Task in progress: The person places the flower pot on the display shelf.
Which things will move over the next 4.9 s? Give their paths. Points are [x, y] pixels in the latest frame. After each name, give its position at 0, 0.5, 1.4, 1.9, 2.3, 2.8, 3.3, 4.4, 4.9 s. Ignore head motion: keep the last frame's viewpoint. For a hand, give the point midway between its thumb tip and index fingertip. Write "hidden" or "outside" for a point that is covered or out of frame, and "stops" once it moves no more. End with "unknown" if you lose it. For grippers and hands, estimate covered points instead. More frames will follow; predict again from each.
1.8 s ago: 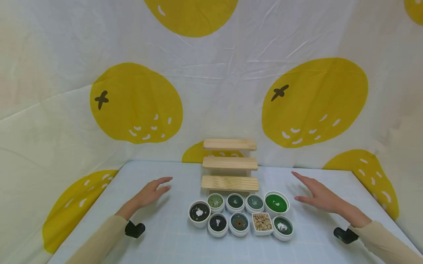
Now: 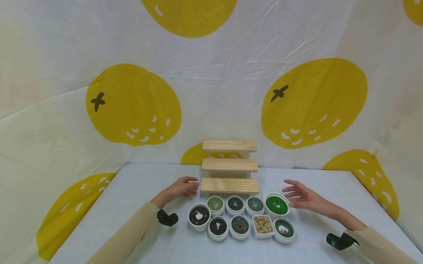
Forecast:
large white pot with bright green filling: [277, 206] [277, 206] [277, 206] [276, 206] [277, 205] [277, 205] [278, 203] [272, 187] [265, 183]
right hand: [288, 193] [286, 196] [282, 201] [280, 203] [280, 204] [278, 206] [279, 203] [273, 186] [266, 182]

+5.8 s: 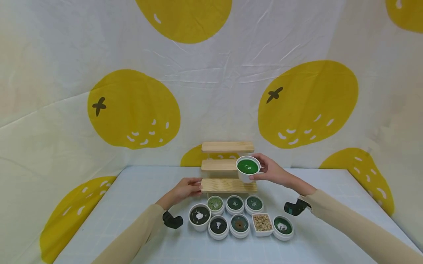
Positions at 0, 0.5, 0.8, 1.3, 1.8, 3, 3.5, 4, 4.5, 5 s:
large white pot with bright green filling: [248, 169] [240, 160] [236, 155] [228, 147] [222, 142] [213, 140] stops
right hand: [249, 168] [241, 159] [236, 153] [229, 146] [223, 141] [213, 138] [212, 137] [211, 136] [214, 136] [220, 137]

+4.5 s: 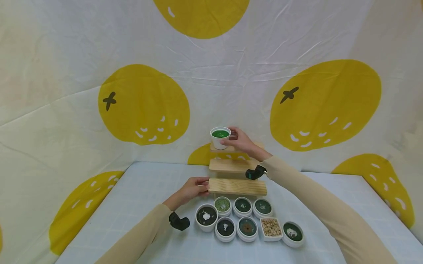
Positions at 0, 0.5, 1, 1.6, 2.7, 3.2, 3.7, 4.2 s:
right hand: [224, 136] [230, 137] [241, 145] [254, 160] [275, 188] [283, 202] [294, 216] [298, 224]

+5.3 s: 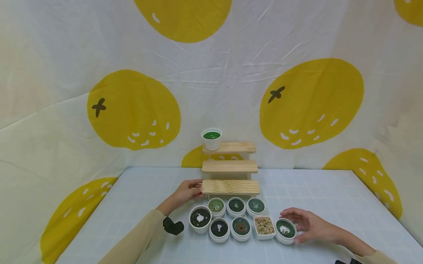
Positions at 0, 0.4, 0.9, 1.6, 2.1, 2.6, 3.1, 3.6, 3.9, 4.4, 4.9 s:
small round white pot with dark green filling and white patch: [285, 231] [285, 231] [285, 231] [285, 231] [285, 231] [286, 231] [287, 223] [284, 213] [281, 207] [271, 197] [259, 191]
right hand: [289, 228] [288, 229] [287, 231] [286, 231] [286, 231] [287, 230] [289, 223] [285, 212] [282, 207] [271, 197] [260, 192]

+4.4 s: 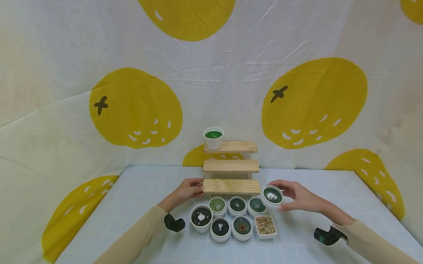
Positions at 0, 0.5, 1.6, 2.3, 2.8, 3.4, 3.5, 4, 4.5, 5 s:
small round white pot with dark green filling and white patch: [272, 197] [261, 191] [248, 165] [243, 152] [238, 145] [235, 141] [235, 141] [235, 142] stops
right hand: [273, 197] [261, 192] [248, 166] [243, 153] [239, 146] [236, 142] stops

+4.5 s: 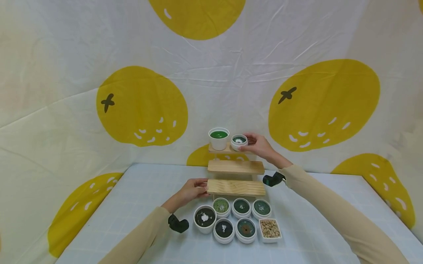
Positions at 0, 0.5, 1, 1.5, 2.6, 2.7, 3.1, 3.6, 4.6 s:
right hand: [239, 142] [238, 142] [239, 142] [238, 141] [252, 148] [252, 151] [256, 164] [260, 183] [278, 207]

